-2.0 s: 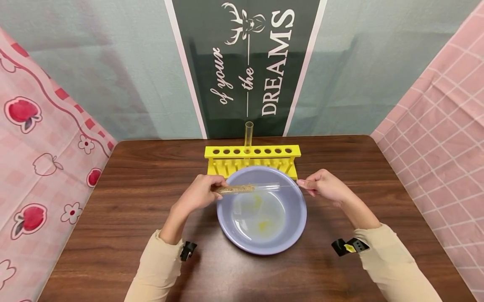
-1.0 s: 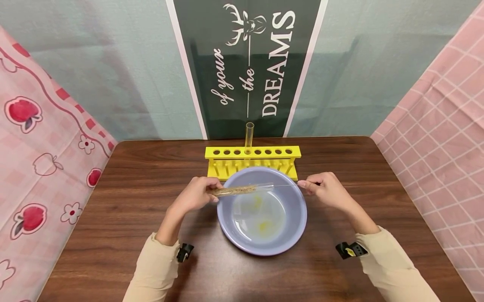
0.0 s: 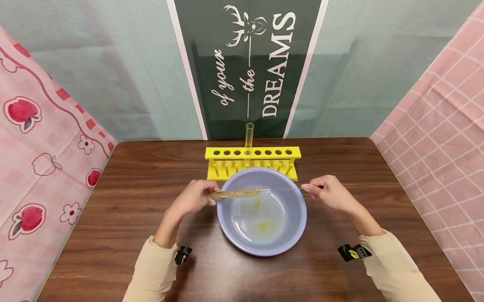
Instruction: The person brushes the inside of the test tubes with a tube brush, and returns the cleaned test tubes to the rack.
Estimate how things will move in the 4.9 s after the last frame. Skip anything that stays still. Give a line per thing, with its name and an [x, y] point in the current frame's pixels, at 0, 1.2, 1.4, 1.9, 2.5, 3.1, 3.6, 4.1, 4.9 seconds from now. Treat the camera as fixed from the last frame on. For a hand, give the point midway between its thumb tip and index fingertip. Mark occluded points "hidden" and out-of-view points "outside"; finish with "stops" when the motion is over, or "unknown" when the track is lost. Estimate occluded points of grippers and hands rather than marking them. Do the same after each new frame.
clear glass test tube: [238, 194] [236, 194] [234, 195] [233, 195] [229, 196] [225, 197] [217, 197] [206, 185] [202, 153]
wire tube brush with tan bristles: [257, 192] [263, 191] [263, 192] [264, 193] [267, 193] [274, 193] [284, 193] [292, 192] [285, 196]
left hand: [220, 202] [216, 202] [216, 202] [213, 202] [211, 203] [207, 204] [198, 204] [191, 192] [199, 174]
right hand: [316, 194] [326, 192] [324, 194] [322, 196] [324, 197] [333, 197] [344, 199] [351, 201] [344, 203]

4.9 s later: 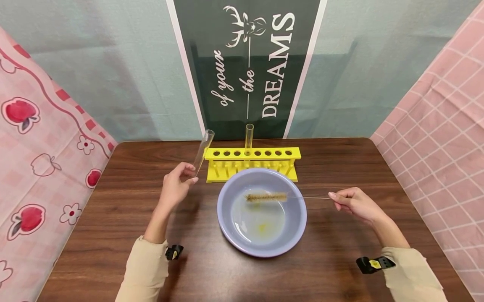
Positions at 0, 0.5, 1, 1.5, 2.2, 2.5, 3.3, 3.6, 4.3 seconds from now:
clear glass test tube: [201, 154] [195, 145] [200, 122] [207, 126] [212, 141] [214, 144] [213, 140] [214, 140] [215, 144]
left hand: [198, 175] [202, 161] [211, 142] [217, 142] [220, 152] stops
right hand: [344, 204] [339, 206] [337, 206] [336, 207] stops

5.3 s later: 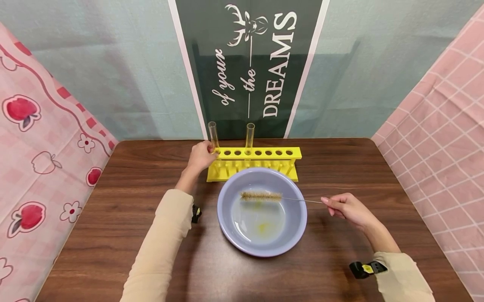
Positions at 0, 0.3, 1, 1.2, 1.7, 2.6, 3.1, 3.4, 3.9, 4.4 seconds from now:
clear glass test tube: [250, 144] [250, 144] [250, 144] [250, 144] [250, 144] [249, 144] [248, 139] [248, 134] [244, 128] [224, 129]
left hand: [218, 153] [216, 159] [235, 154] [242, 150] [251, 148] [254, 150] [254, 145] [254, 139] [250, 133] [231, 136]

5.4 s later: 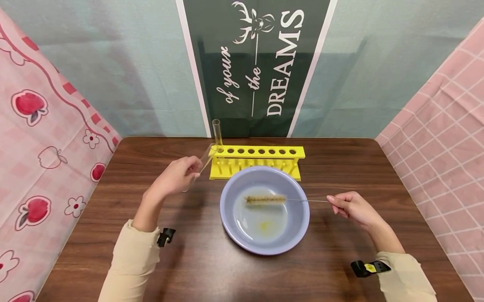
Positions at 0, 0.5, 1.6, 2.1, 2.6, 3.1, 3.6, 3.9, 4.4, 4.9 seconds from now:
clear glass test tube: [199, 169] [202, 185] [203, 190] [207, 187] [209, 189] [210, 190] [212, 188] [216, 188] [222, 189] [234, 194]
wire tube brush with tan bristles: [284, 200] [285, 198] [287, 191] [286, 188] [285, 189] [284, 191] [276, 187] [269, 186] [262, 188] [251, 194]
left hand: [202, 172] [206, 187] [207, 192] [212, 188] [214, 191] [215, 191] [219, 190] [223, 189] [230, 190] [243, 196]
right hand: [341, 207] [342, 206] [345, 200] [342, 198] [343, 199] [340, 199] [331, 197] [323, 195] [315, 196] [299, 199]

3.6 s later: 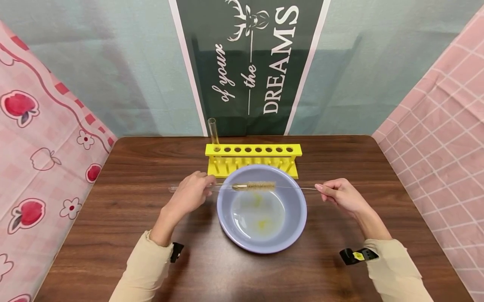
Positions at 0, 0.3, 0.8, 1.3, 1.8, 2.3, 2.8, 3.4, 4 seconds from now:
clear glass test tube: [208, 188] [213, 187] [219, 188] [230, 194] [232, 190] stops
wire tube brush with tan bristles: [273, 185] [266, 185] [259, 186] [248, 193] [241, 190] stops
left hand: [215, 189] [219, 188] [226, 190] [240, 196] [242, 193] [238, 188] stops
right hand: [327, 195] [320, 193] [312, 194] [296, 198] [289, 198] [291, 191] [294, 188] [290, 195] [290, 192]

